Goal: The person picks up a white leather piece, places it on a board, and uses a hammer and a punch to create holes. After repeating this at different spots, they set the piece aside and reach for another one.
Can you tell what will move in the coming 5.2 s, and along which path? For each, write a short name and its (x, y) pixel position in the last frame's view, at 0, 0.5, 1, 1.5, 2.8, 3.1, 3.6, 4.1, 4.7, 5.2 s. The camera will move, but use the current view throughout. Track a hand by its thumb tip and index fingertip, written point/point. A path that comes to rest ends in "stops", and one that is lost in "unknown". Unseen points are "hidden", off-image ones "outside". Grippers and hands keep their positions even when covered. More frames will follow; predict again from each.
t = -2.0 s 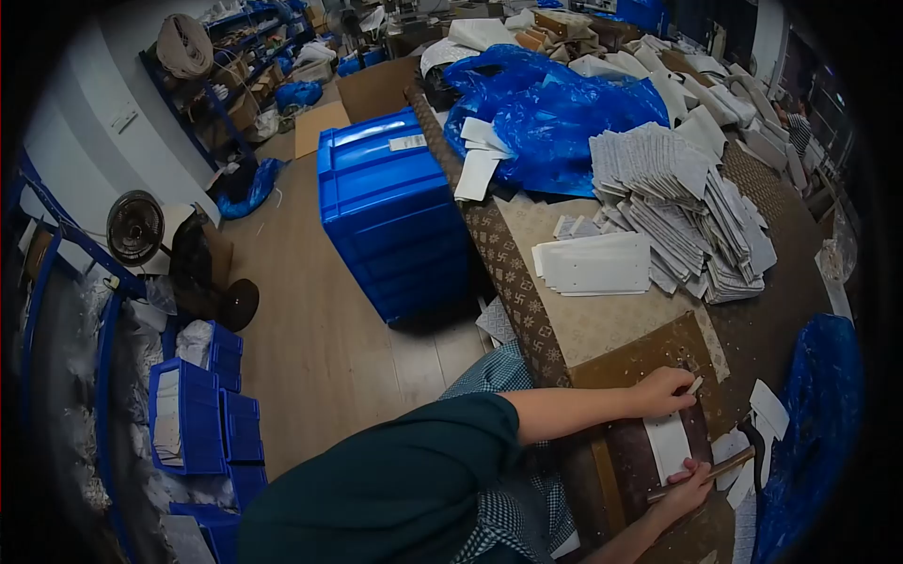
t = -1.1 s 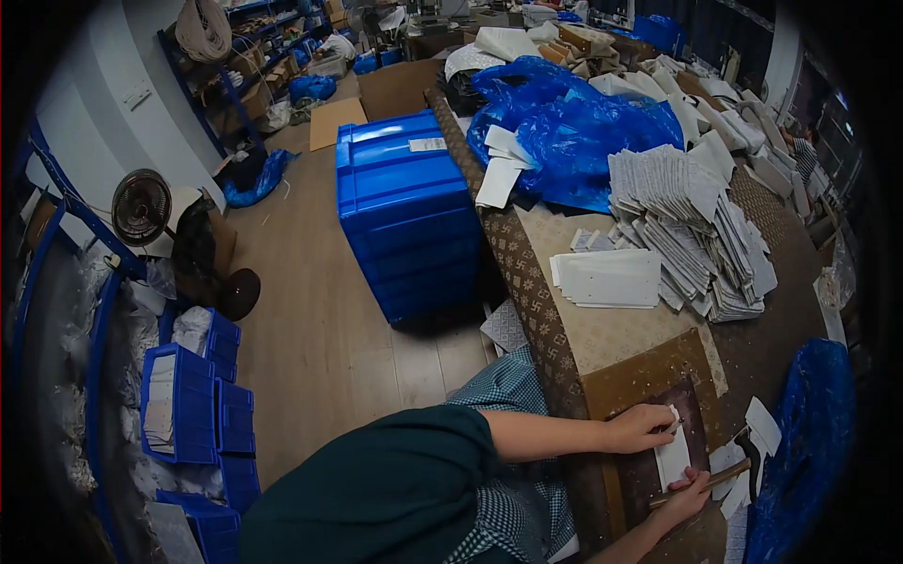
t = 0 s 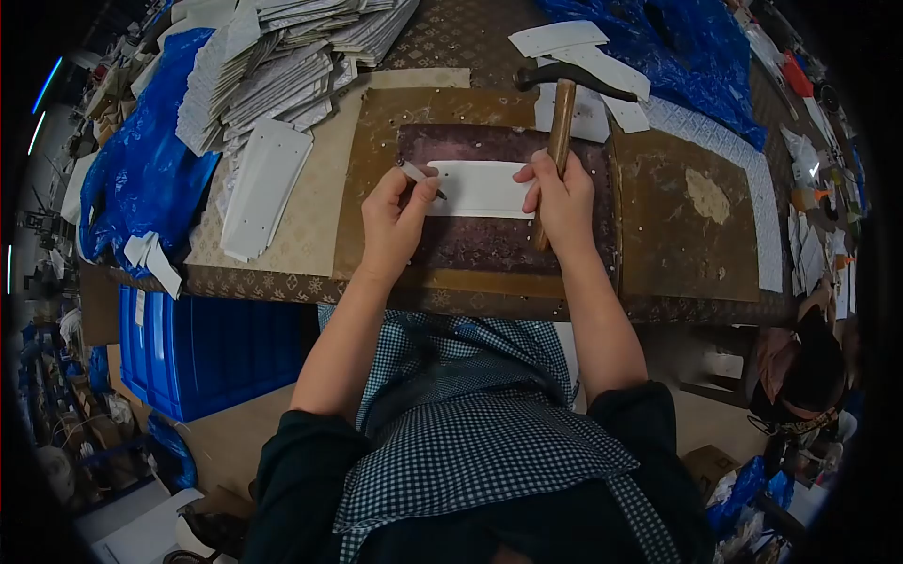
wooden-handled hammer: (560, 130) (560, 129) (674, 28) (780, 51) (620, 181) (620, 179) (683, 151) (702, 149) (652, 190) (619, 192)
white-wrapped metal hole punch: (422, 179) (432, 179) (445, 175) (446, 175) (543, 155) (548, 157) (563, 158) (566, 160) (560, 160) (548, 160)
left hand: (430, 181)/(430, 175) (443, 191)/(441, 184) (448, 189)/(446, 182) (449, 190)/(446, 182) (550, 166)/(546, 155) (554, 167)/(550, 156) (565, 173)/(561, 165) (565, 172)/(564, 164) (566, 169)/(560, 168) (553, 167)/(548, 166)
right hand: (539, 151)/(533, 161) (535, 153)/(531, 165) (610, 140)/(601, 126) (657, 130)/(612, 113) (601, 200)/(590, 207) (601, 200)/(590, 201) (670, 186)/(662, 196) (698, 200)/(695, 197) (636, 216)/(628, 230) (604, 207)/(595, 215)

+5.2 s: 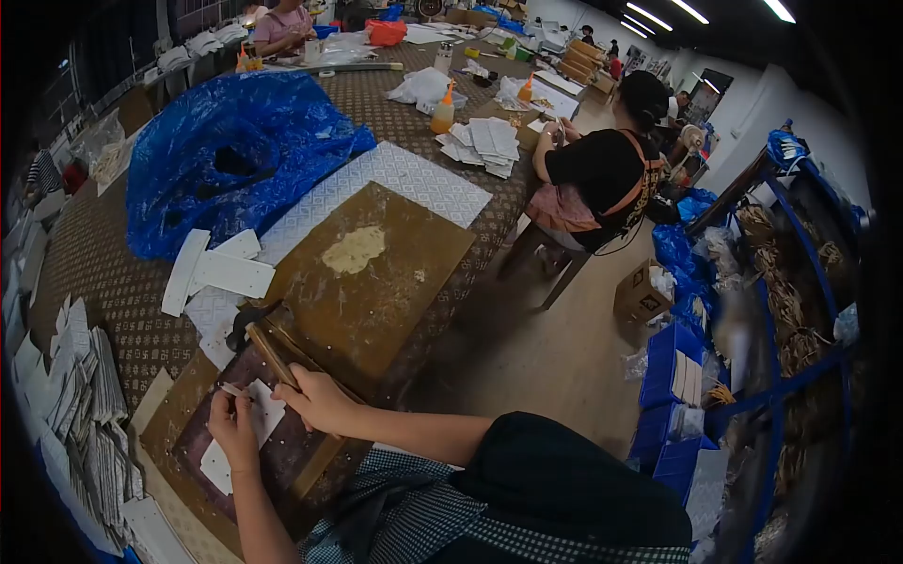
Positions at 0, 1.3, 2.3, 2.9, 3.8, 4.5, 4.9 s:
wooden-handled hammer: (277, 364) (275, 358) (245, 317) (214, 352) (267, 360) (270, 359) (274, 352)
white-wrapped metal hole punch: (236, 392) (243, 406) (254, 398) (254, 397) (252, 405) (216, 458) (208, 463)
left hand: (241, 393)/(240, 393) (252, 410)/(248, 404) (262, 409)/(257, 404) (262, 410)/(256, 403) (258, 407)/(255, 410) (237, 465)/(213, 446) (222, 471)/(206, 457)
right hand: (277, 387)/(285, 392) (277, 387)/(283, 389) (271, 386)/(271, 374) (229, 396)/(234, 381) (270, 385)/(284, 390) (272, 384)/(278, 386) (275, 379)/(280, 381)

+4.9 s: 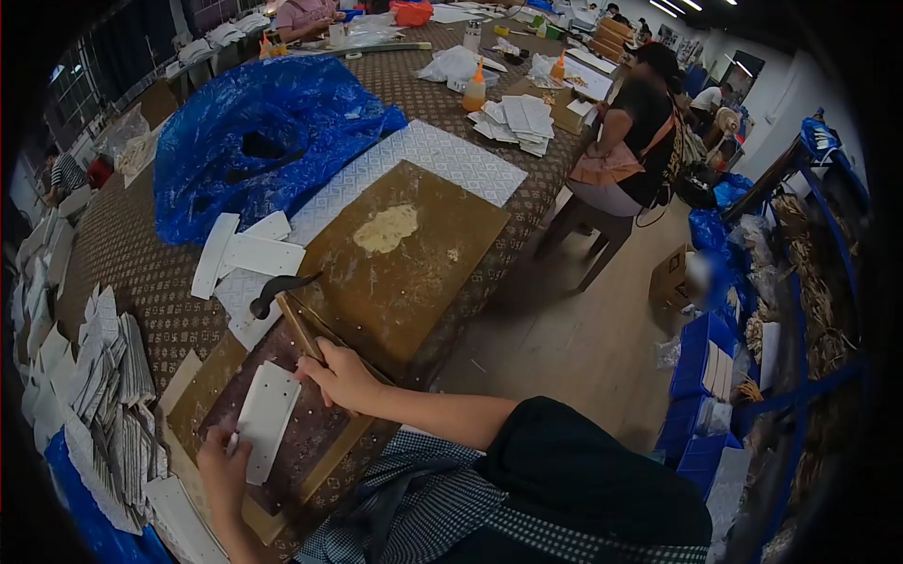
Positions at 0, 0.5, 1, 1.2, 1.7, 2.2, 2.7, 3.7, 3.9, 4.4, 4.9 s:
white-wrapped metal hole punch: (233, 443) (172, 339) (207, 460) (216, 463) (218, 461) (223, 461) (224, 461) (201, 543) (198, 543) (194, 543) (212, 459)
white leather piece: (265, 419) (207, 264) (240, 260) stops
white leather piece: (183, 522) (183, 522) (183, 522) (183, 522) (183, 522) (183, 522) (183, 522) (183, 522) (177, 527) (171, 520) (217, 434)
left hand: (246, 451)/(230, 437) (180, 329)/(181, 320) (207, 442)/(215, 441) (217, 447)/(225, 446) (219, 441)/(227, 443) (223, 447)/(231, 447) (221, 445)/(230, 445) (195, 532)/(191, 530) (198, 534)/(179, 537) (194, 536)/(172, 542) (216, 465)/(201, 454)

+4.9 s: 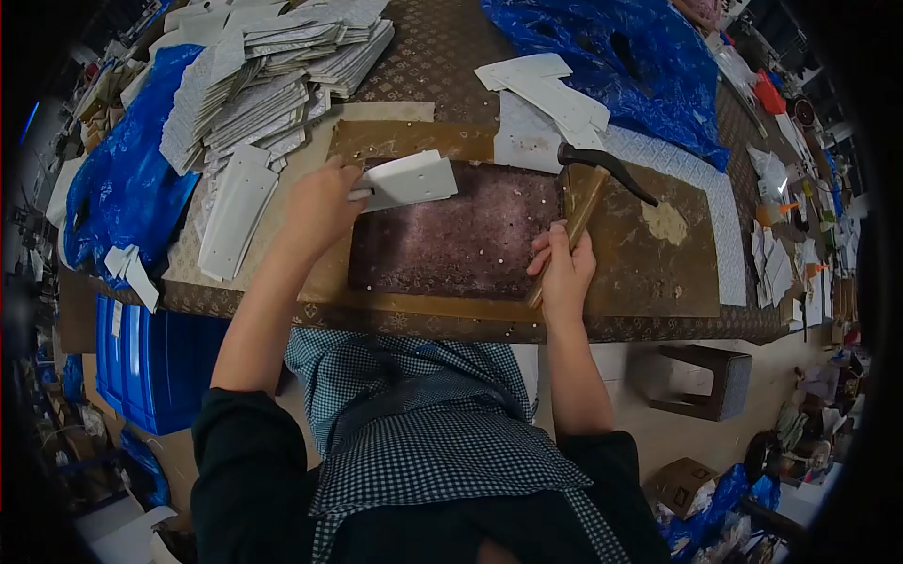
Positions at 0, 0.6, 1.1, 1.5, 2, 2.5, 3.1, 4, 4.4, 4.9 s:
wooden-handled hammer: (580, 216) (613, 237) (611, 234) (609, 230) (539, 212) (511, 212) (493, 186) (496, 193) (520, 204) (521, 204)
white-wrapped metal hole punch: (361, 193) (459, 277) (435, 269) (451, 204) (377, 195) (395, 192) (409, 190) (413, 191) (413, 190) (394, 217)
white leather piece: (401, 183) (492, 275) (468, 287) (463, 234) stops
left hand: (359, 202)/(356, 178) (453, 261)/(470, 257) (427, 279)/(433, 269) (448, 216)/(453, 202) (387, 199)/(389, 193) (402, 196)/(397, 195) (415, 205)/(410, 198) (414, 203)/(411, 195) (416, 204)/(409, 196) (400, 227)/(400, 217)
right hand: (558, 225)/(553, 223) (588, 233)/(580, 232) (588, 230)/(579, 230) (584, 230)/(576, 231) (517, 242)/(515, 245) (493, 241)/(492, 245) (485, 229)/(489, 234) (500, 243)/(512, 243) (497, 224)/(496, 229) (501, 223)/(498, 230)

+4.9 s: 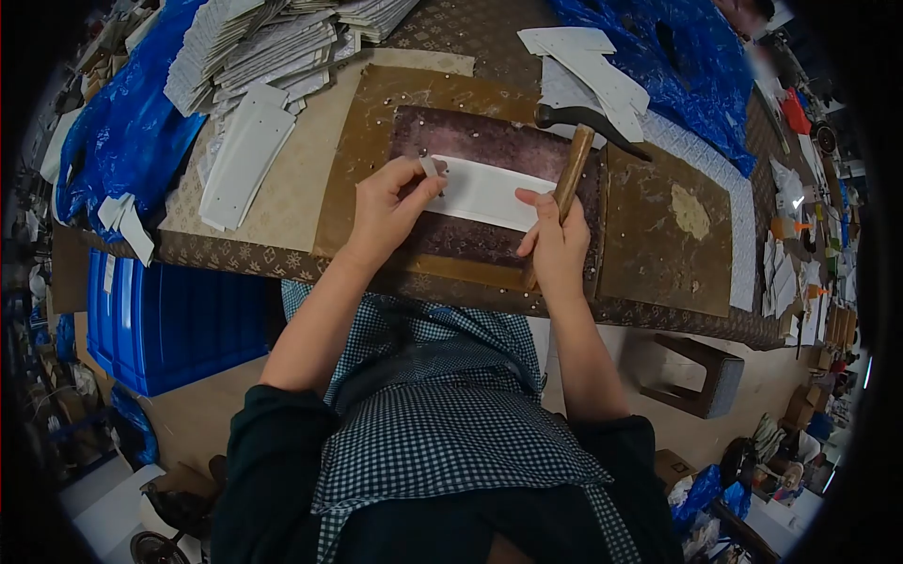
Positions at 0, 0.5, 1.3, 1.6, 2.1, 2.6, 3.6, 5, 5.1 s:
wooden-handled hammer: (570, 175) (547, 174) (817, 237) (567, 206) (604, 199) (606, 199) (676, 221) (615, 206) (616, 205)
white-wrapped metal hole punch: (430, 171) (447, 173) (447, 174) (449, 173) (417, 146) (554, 172) (570, 179) (546, 192) (548, 194)
left hand: (437, 182)/(436, 171) (450, 190)/(448, 177) (449, 191)/(445, 179) (450, 190)/(448, 178) (434, 153)/(424, 157) (555, 188)/(551, 180) (567, 195)/(564, 183) (549, 208)/(550, 199) (552, 211)/(552, 202)
right hand: (549, 191)/(540, 198) (527, 211)/(530, 221) (718, 246)/(666, 203) (559, 249)/(561, 263) (588, 220)/(577, 225) (588, 222)/(576, 224) (668, 261)/(666, 263) (595, 222)/(585, 222) (595, 222)/(585, 221)

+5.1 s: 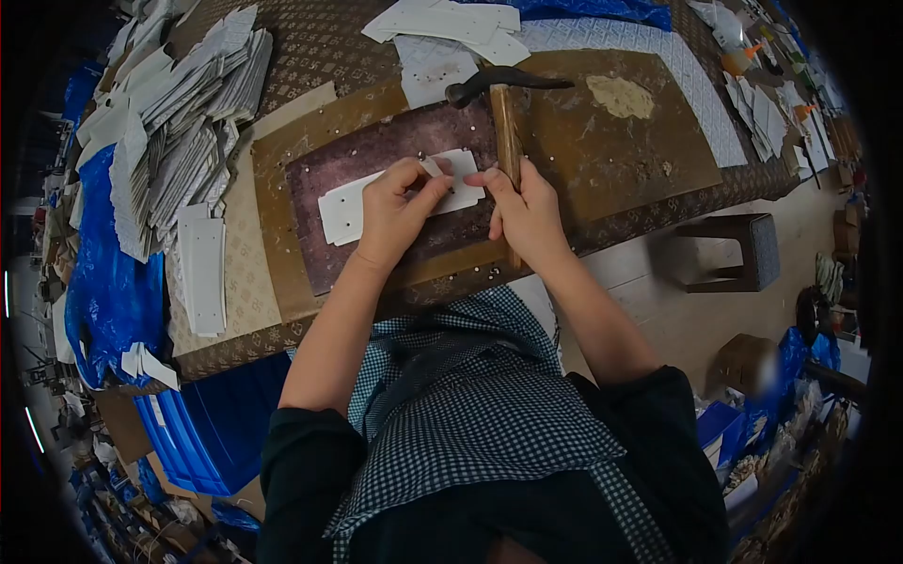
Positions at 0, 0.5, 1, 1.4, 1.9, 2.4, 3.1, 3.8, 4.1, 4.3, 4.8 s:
wooden-handled hammer: (506, 138) (505, 142) (522, 179) (744, 119) (501, 127) (510, 127) (530, 129) (523, 133) (516, 137) (520, 139) (530, 139)
white-wrapped metal hole punch: (433, 169) (451, 172) (455, 172) (455, 172) (451, 171) (362, 182) (358, 199) (227, 251) (198, 267) (179, 247) (382, 148)
white leather piece: (401, 196) (401, 196) (401, 196) (401, 196) (401, 196) (407, 194) (396, 207) (410, 11) stops
white leather piece: (203, 272) (203, 272) (203, 272) (203, 272) (203, 272) (203, 272) (203, 272) (203, 272) (200, 262) (200, 242) (388, 191)
left hand: (446, 182)/(443, 173) (454, 191)/(452, 181) (459, 188)/(451, 178) (458, 189)/(454, 179) (459, 188)/(448, 178) (366, 198)/(364, 174) (370, 213)/(354, 192) (213, 240)/(190, 237) (207, 267)/(186, 268) (189, 242)/(180, 242) (383, 157)/(380, 136)
right hand: (491, 169)/(489, 171) (489, 180)/(492, 185) (563, 227)/(568, 216) (658, 203)/(639, 196) (483, 157)/(484, 168) (494, 155)/(489, 163) (510, 153)/(503, 157) (502, 153)/(497, 161) (496, 152)/(493, 161) (499, 155)/(496, 157) (507, 153)/(502, 158)

